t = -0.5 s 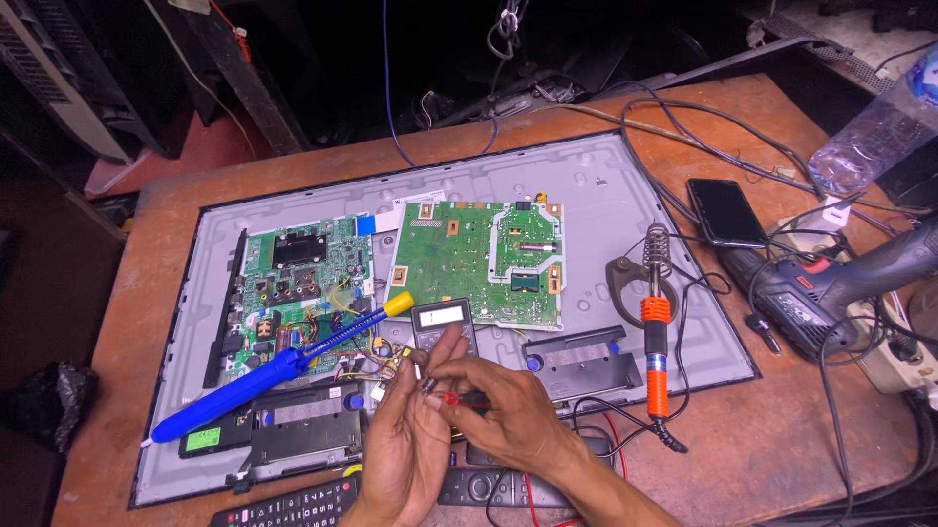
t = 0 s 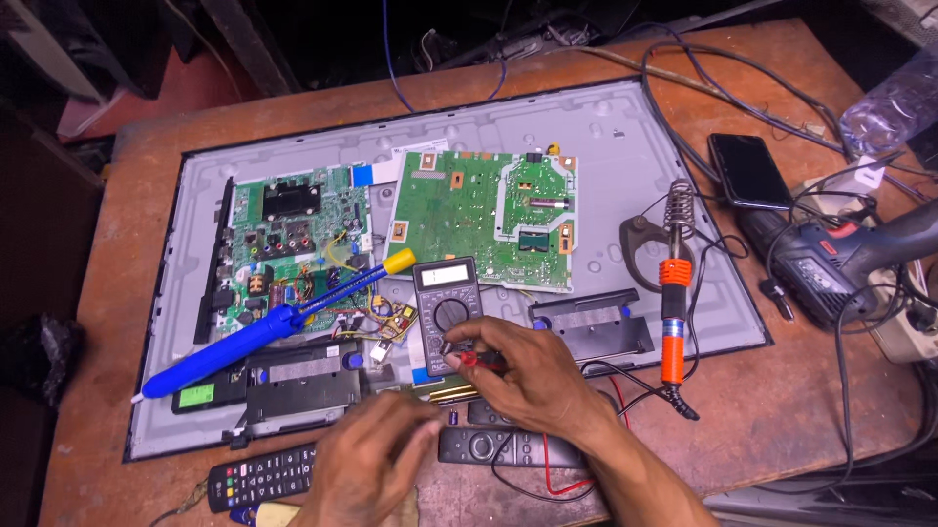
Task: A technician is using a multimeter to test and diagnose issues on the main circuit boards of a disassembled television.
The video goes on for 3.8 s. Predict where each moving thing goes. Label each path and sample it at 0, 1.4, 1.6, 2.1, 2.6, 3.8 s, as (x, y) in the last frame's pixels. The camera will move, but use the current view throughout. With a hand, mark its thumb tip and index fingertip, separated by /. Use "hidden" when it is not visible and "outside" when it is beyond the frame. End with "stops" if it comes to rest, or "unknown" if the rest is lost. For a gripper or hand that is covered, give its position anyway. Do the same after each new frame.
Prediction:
black digital multimeter: (450, 313) (450, 313) (450, 313) (450, 313) (455, 320) (451, 348)
red and black test probes: (478, 357) (490, 343) (490, 343) (517, 293) (521, 245) hidden
left hand: (440, 430)/(439, 418) (427, 444)/(415, 432) (416, 468)/(419, 439) (456, 419)/(459, 397) (491, 316)/(447, 256) (451, 236)/(402, 194)
right hand: (452, 364)/(454, 340) (462, 355)/(456, 322) (463, 357)/(456, 323) (498, 302)/(485, 279) (504, 269)/(526, 239) (460, 320)/(462, 284)

